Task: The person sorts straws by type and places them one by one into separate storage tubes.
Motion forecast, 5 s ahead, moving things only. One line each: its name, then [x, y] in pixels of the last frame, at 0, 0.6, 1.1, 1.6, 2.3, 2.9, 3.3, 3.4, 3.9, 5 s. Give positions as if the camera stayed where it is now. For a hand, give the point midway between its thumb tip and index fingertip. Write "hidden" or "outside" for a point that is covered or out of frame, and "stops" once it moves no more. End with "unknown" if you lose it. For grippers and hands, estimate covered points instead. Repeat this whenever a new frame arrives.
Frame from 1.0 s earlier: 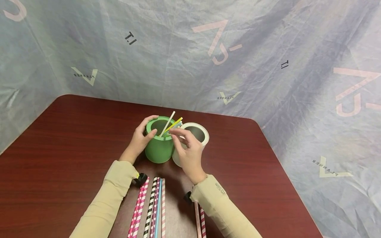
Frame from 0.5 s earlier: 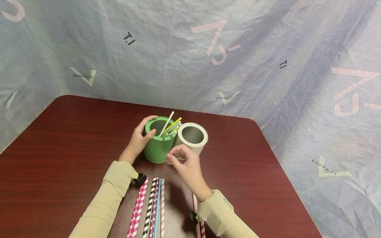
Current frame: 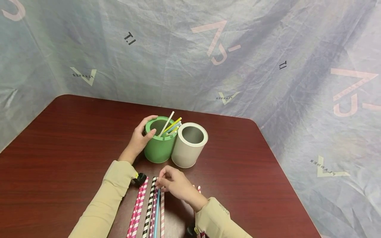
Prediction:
light blue straw: [157, 210] [157, 210] [157, 210] [156, 212] [157, 209] [157, 208] [161, 202] [161, 201] [162, 189] [190, 132]
right hand: [158, 180] [160, 185] [162, 192] [159, 195] [159, 191] [159, 192] [161, 179] [162, 177] [163, 168] [193, 125]

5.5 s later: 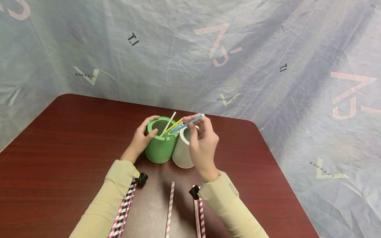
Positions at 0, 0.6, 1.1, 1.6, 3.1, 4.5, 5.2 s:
green tin: [161, 141] [161, 141] [161, 141] [161, 141] [163, 140] [147, 135] [148, 135]
white tin: [184, 147] [184, 147] [184, 147] [184, 147] [192, 145] [194, 144] [200, 145]
light blue straw: [186, 124] [179, 125] [174, 129] [176, 129] [176, 129] hidden hidden
left hand: [158, 123] [158, 123] [157, 123] [158, 123] [157, 123] [135, 116] [136, 116]
right hand: [189, 120] [178, 122] [178, 121] [185, 122] [198, 135] [200, 133] [207, 135]

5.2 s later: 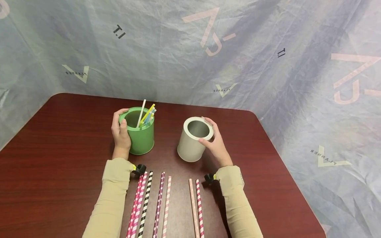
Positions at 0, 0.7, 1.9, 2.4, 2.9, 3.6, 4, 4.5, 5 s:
left hand: [126, 113] [126, 113] [118, 139] [134, 167] [137, 185] [138, 193] stops

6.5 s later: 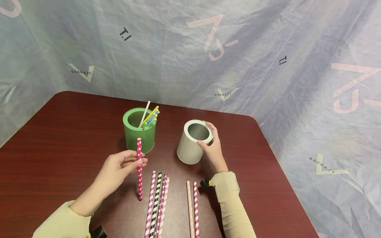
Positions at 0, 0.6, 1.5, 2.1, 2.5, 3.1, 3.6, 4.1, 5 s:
pink polka-dot straw: [140, 169] [152, 132] [180, 112] [191, 119] [195, 122] [197, 121] [195, 125] [202, 136] [202, 136]
left hand: [145, 161] [156, 130] [182, 111] [194, 118] [198, 120] [199, 122] [197, 120] [181, 120] [162, 168]

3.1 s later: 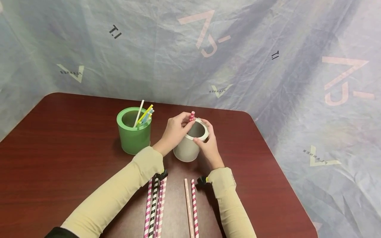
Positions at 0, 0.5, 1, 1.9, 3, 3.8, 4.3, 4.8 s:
pink polka-dot straw: [192, 119] [190, 123] [197, 134] stops
magenta and white striped straw: [148, 207] [148, 207] [148, 207] [148, 207] [147, 205] [142, 202] [137, 189] [139, 180]
left hand: [194, 120] [192, 118] [176, 119] [158, 168] [150, 186] [147, 180] [145, 168] [146, 163]

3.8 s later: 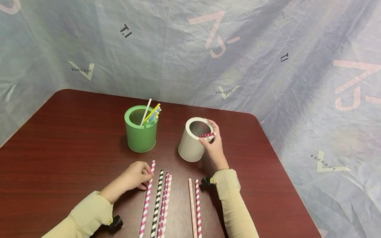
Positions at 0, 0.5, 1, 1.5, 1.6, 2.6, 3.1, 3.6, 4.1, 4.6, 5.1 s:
magenta and white striped straw: [148, 199] [143, 187] [146, 178] [148, 163] [149, 160] [172, 124] [185, 122] [191, 125] [192, 126] stops
left hand: [152, 178] [151, 166] [152, 161] [154, 153] [155, 150] [174, 126] [185, 123] [193, 125] [195, 127] stops

